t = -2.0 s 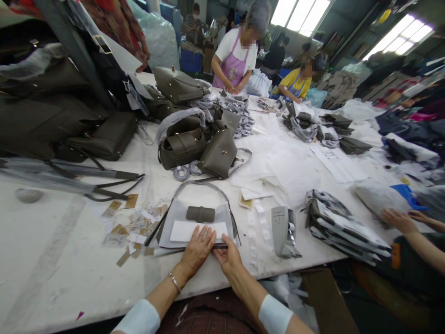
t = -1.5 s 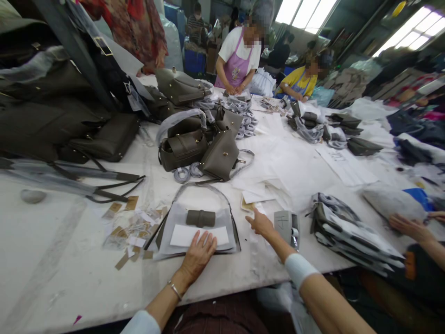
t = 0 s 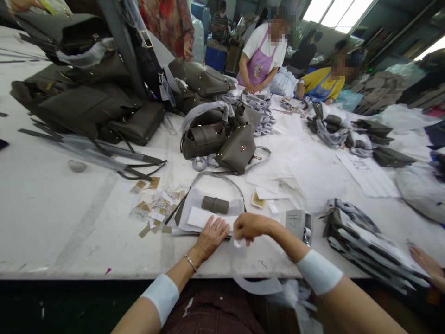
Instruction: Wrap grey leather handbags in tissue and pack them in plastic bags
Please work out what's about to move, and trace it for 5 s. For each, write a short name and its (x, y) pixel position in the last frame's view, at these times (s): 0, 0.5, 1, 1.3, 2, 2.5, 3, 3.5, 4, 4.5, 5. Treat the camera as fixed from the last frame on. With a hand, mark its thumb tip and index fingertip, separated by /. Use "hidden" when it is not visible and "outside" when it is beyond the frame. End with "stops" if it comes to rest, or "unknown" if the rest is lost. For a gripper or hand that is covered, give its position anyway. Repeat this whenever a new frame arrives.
white tissue strip: (247, 281) (234, 219) (234, 210) (235, 208) (241, 222) (237, 224) (237, 229) (228, 213) (227, 210) (236, 219) (237, 227)
left hand: (223, 233)/(228, 226) (221, 232)/(227, 223) (223, 234)/(233, 226) (224, 234)/(235, 227) (224, 233)/(233, 225) (223, 232)/(230, 223) (224, 232)/(234, 225) (205, 227)/(220, 215) (207, 225)/(221, 212) (220, 226)/(231, 219) (221, 231)/(231, 225)
right hand: (237, 239)/(237, 243) (234, 199)/(232, 200) (232, 189)/(228, 190) (233, 184)/(228, 179) (249, 224)/(251, 228) (236, 230)/(241, 239) (236, 232)/(241, 243) (239, 204)/(239, 197) (230, 198)/(228, 197) (234, 226)/(231, 225) (227, 241)/(227, 245)

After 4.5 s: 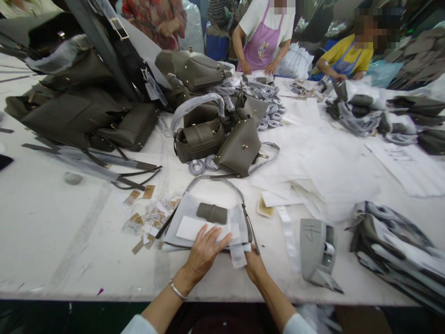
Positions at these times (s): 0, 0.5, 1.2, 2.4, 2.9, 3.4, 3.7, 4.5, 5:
white tissue strip: (236, 238) (237, 244) (237, 244) (234, 240) (235, 243) (235, 242) (235, 241) (234, 243) (231, 247)
left hand: (218, 244)/(231, 236) (220, 249)/(232, 241) (222, 252)/(233, 244) (229, 257)/(233, 253) (226, 255)/(232, 247) (228, 258)/(231, 248) (230, 255)/(233, 247) stops
right hand: (236, 242)/(233, 239) (227, 260)/(228, 263) (239, 262)/(238, 264) (237, 278)/(243, 275) (241, 263)/(242, 273) (231, 260)/(231, 262) (232, 265)/(234, 272) (234, 279)/(228, 280) (232, 290)/(228, 292)

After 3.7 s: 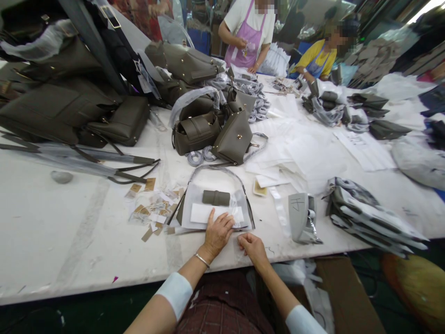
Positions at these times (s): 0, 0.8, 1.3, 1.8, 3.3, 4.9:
right hand: (237, 236)/(239, 243) (239, 248)/(234, 250) (239, 257)/(235, 259) (237, 221)/(237, 228) (243, 210)/(243, 210) (305, 258)/(311, 266)

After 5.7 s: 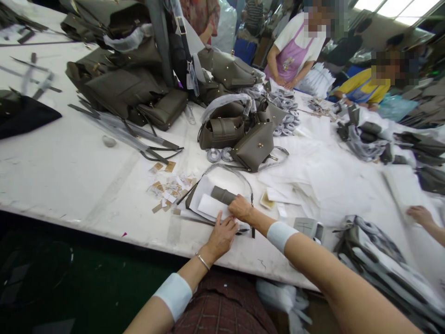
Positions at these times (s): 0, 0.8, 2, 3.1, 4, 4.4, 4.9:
left hand: (234, 234)/(241, 226) (234, 233)/(241, 225) (194, 213)/(204, 209) (193, 215)/(204, 211) (199, 217)/(207, 216) (202, 222)/(210, 217) (209, 220)/(213, 216)
right hand: (231, 212)/(233, 211) (232, 216)/(227, 211) (209, 220)/(210, 206) (210, 220)/(207, 208) (217, 226)/(210, 228) (212, 215)/(208, 218) (214, 216)/(208, 219)

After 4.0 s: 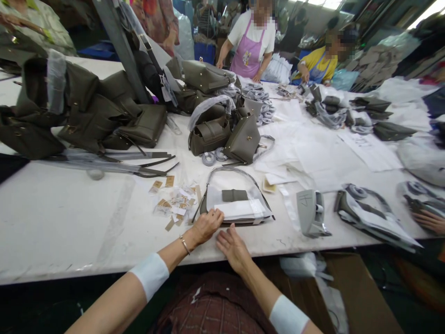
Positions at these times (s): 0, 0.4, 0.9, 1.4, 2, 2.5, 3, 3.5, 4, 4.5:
white tissue strip: (289, 207) (289, 207) (289, 207) (290, 204) (290, 200) (289, 202) (289, 204) (288, 204) (288, 207) (288, 217)
left hand: (215, 220)/(222, 217) (219, 224)/(225, 217) (225, 219)/(228, 215) (221, 214)/(224, 213) (219, 215)/(223, 213) stops
right hand: (234, 223)/(227, 227) (225, 215)/(223, 218) (228, 215)/(223, 219) (273, 195)/(274, 188) (291, 208)/(290, 208) (291, 212)/(290, 212) (294, 213)/(291, 215) (292, 214)/(290, 220) (291, 215)/(294, 216) (287, 237)/(286, 236)

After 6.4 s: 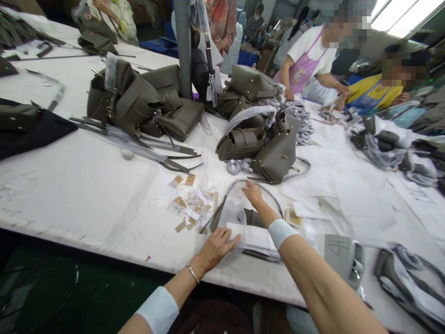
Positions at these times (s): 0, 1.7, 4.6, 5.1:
grey leather handbag with tissue and white pad: (249, 231) (251, 230) (248, 214) (247, 217)
white tissue strip: (236, 223) (230, 243) (229, 221) (225, 228)
left hand: (229, 242)/(241, 236) (229, 239)/(236, 233) (222, 225)/(230, 220) (217, 229)/(233, 220)
right hand: (243, 188)/(243, 182) (232, 274)/(237, 266) unknown

